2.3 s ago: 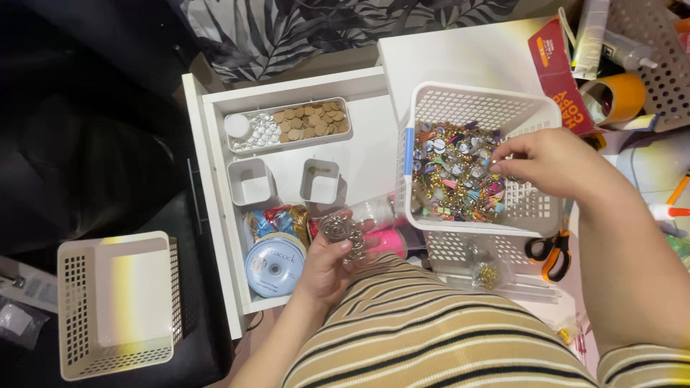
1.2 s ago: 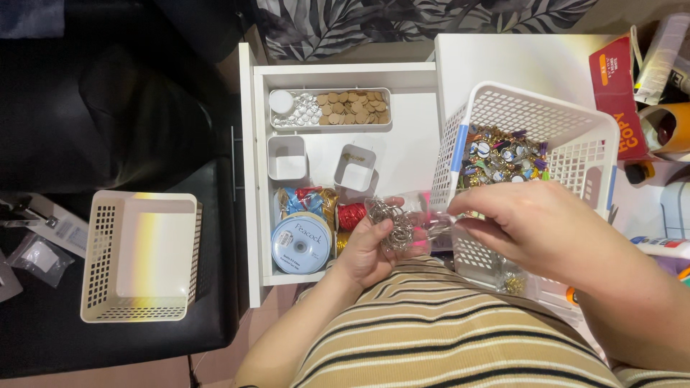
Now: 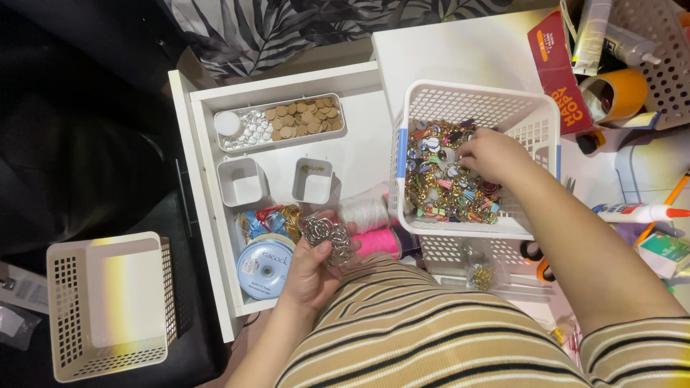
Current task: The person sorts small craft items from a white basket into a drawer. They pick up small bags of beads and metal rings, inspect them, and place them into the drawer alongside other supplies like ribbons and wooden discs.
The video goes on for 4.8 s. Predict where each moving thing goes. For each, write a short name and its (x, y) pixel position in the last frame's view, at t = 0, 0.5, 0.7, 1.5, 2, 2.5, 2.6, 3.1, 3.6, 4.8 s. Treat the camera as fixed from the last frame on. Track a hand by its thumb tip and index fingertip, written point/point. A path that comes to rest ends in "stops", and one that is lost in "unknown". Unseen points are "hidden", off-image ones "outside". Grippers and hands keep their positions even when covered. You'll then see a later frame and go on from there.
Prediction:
clear plastic bag of silver key rings: (329, 237) (328, 238) (327, 238) (328, 237) (327, 239) (329, 237) (329, 236) (340, 239) (349, 241) (327, 238)
silver key ring with chain: hidden hidden hidden hidden hidden (481, 162) (483, 162) (454, 210) (386, 238) hidden
left hand: (330, 245)/(331, 214) (331, 245)/(332, 214) (329, 245)/(330, 214) (331, 245)/(333, 214) (329, 247)/(331, 215) (331, 247)/(333, 214) (332, 246)/(334, 215) (343, 246)/(343, 216) (344, 250)/(346, 219) (322, 243)/(326, 216)
right hand: (461, 162)/(459, 155) (478, 151)/(478, 145) (467, 163)/(463, 155) (482, 156)/(483, 154) (486, 174)/(486, 169) (487, 166)/(484, 164) (493, 164)/(487, 162) (473, 210)/(458, 199) (411, 244)/(398, 225) (458, 168)/(457, 163)

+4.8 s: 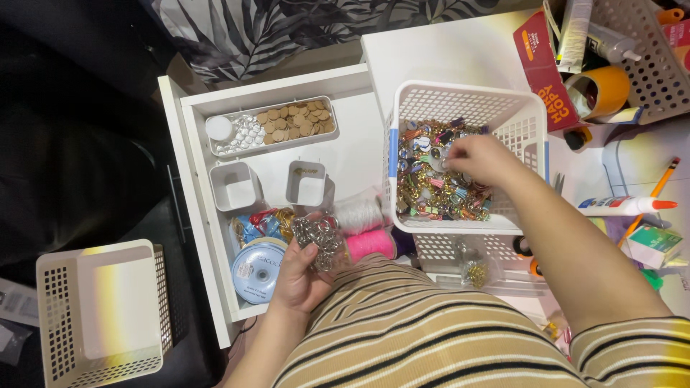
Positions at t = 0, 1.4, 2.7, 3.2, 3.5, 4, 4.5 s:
clear plastic bag of silver key rings: (320, 239) (320, 239) (321, 238) (327, 238) (335, 243) (331, 246) (328, 244)
silver key ring with chain: hidden hidden (465, 155) (453, 189) (383, 235) hidden hidden
left hand: (316, 244)/(319, 217) (314, 242)/(318, 220) (319, 249)/(320, 216) (327, 248)/(326, 215) (332, 254)/(333, 221) (329, 260)/(334, 222) (326, 256)/(330, 233)
right hand: (449, 166)/(448, 162) (484, 192)/(489, 189) (471, 162)/(467, 154) (463, 195)/(453, 185) (406, 241)/(394, 226) (474, 157)/(469, 149) (468, 174)/(467, 172)

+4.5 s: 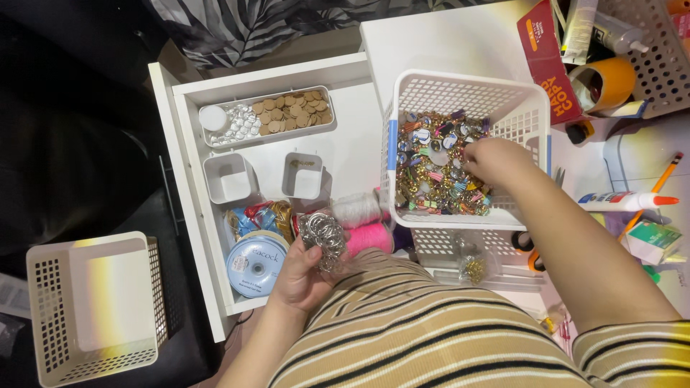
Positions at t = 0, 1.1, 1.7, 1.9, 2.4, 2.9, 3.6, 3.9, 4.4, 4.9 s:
clear plastic bag of silver key rings: (323, 238) (325, 235) (323, 234) (324, 233) (325, 233) (324, 231) (332, 230) (335, 233) (343, 235) (343, 238)
silver key ring with chain: hidden hidden hidden hidden hidden hidden (473, 184) (477, 172) (422, 234) hidden
left hand: (321, 250)/(326, 226) (322, 246)/(327, 225) (320, 246)/(324, 223) (322, 245)/(327, 223) (323, 245)/(328, 224) (322, 244)/(327, 223) (333, 245)/(336, 221) (337, 246)/(333, 209) (341, 252)/(346, 213) (337, 257)/(349, 215)
right hand: (467, 167)/(466, 165) (480, 158)/(469, 150) (471, 175)/(474, 175) (476, 163)/(477, 157) (479, 198)/(471, 190) (473, 200)/(468, 194) (484, 186)/(476, 182) (490, 176)/(480, 171) (439, 232)/(419, 226) (424, 247)/(412, 246)

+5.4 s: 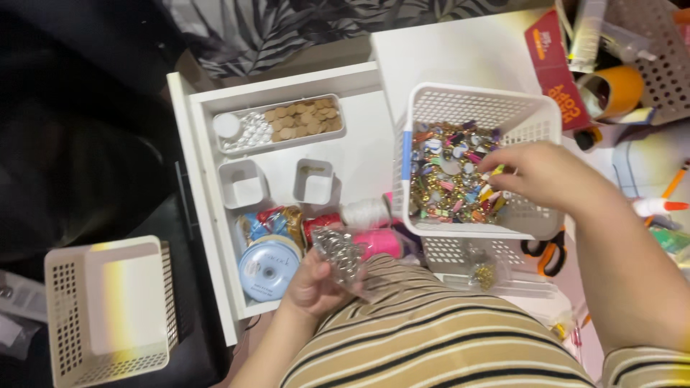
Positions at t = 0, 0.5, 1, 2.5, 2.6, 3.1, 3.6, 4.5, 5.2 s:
clear plastic bag of silver key rings: (339, 255) (348, 250) (348, 245) (347, 246) (347, 246) (347, 248) (345, 248) (363, 249) (362, 248)
left hand: (330, 269)/(347, 237) (337, 260)/(349, 226) (338, 256)/(349, 223) (339, 255)/(347, 222) (339, 255)/(348, 222) (341, 259)/(349, 224) (340, 259)/(350, 224) (355, 264)/(368, 222) (339, 261)/(356, 223)
right hand: (494, 181)/(482, 172) (490, 204)/(483, 205) (487, 170)/(473, 158) (483, 195)/(486, 194) (483, 193)/(483, 191) (461, 208)/(443, 200) (462, 201)/(470, 206) (466, 257)/(462, 261) (481, 235)/(472, 228)

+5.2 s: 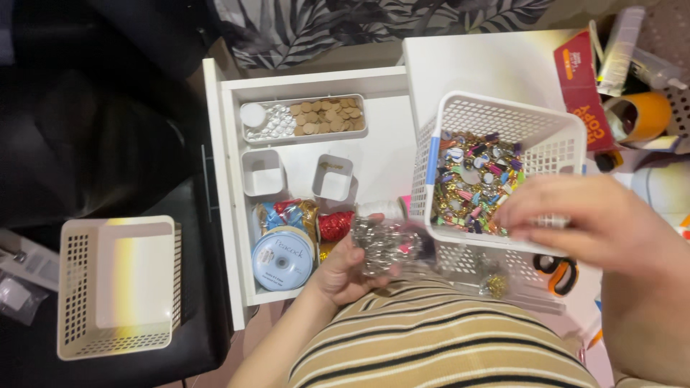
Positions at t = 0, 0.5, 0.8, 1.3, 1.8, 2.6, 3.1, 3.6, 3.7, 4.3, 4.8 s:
clear plastic bag of silver key rings: (385, 246) (359, 232) stops
left hand: (363, 255)/(380, 221) (343, 243)/(355, 206) (335, 241)/(347, 208) (337, 243)/(347, 209) stops
right hand: (515, 239)/(506, 232) (477, 210)/(467, 205) (483, 204)/(477, 201) (495, 216)/(487, 213) (478, 220)/(484, 223) (507, 223)/(496, 224) (518, 202)/(509, 201) (499, 204)/(480, 191) (490, 202)/(490, 201) (517, 182)/(503, 186) (490, 199)/(506, 204)

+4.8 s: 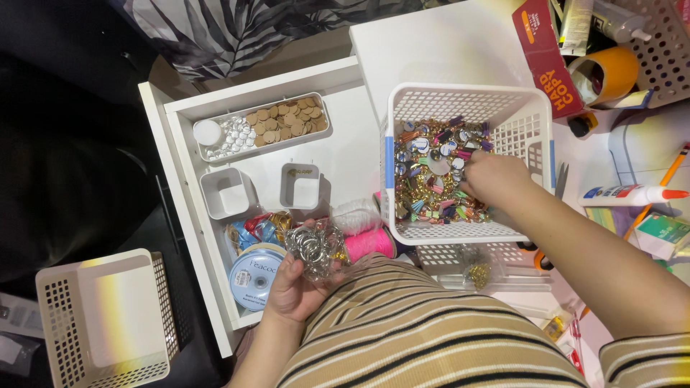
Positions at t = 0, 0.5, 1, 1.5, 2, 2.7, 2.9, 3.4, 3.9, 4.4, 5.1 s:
clear plastic bag of silver key rings: (315, 248) (314, 248) (314, 249) (322, 248) (324, 243) (323, 243) (324, 244) (322, 246) (319, 246) (334, 245) (343, 257)
left hand: (301, 265)/(311, 223) (301, 264)/(311, 223) (301, 267)/(311, 225) (308, 263)/(318, 224) (309, 257)/(319, 220) (309, 253)/(321, 224) (309, 259)/(322, 223) (307, 258)/(321, 229) (305, 259)/(318, 230) (322, 264)/(328, 221) (326, 272)/(339, 229)
right hand: (461, 183)/(478, 185) (477, 163)/(472, 157) (485, 173)/(483, 172) (493, 196)/(492, 198) (495, 210)/(489, 212) (494, 189)/(487, 191) (498, 196)/(493, 198) (486, 209)/(481, 209) (486, 207)/(483, 205) (474, 234)/(460, 224) (395, 308)/(385, 287)

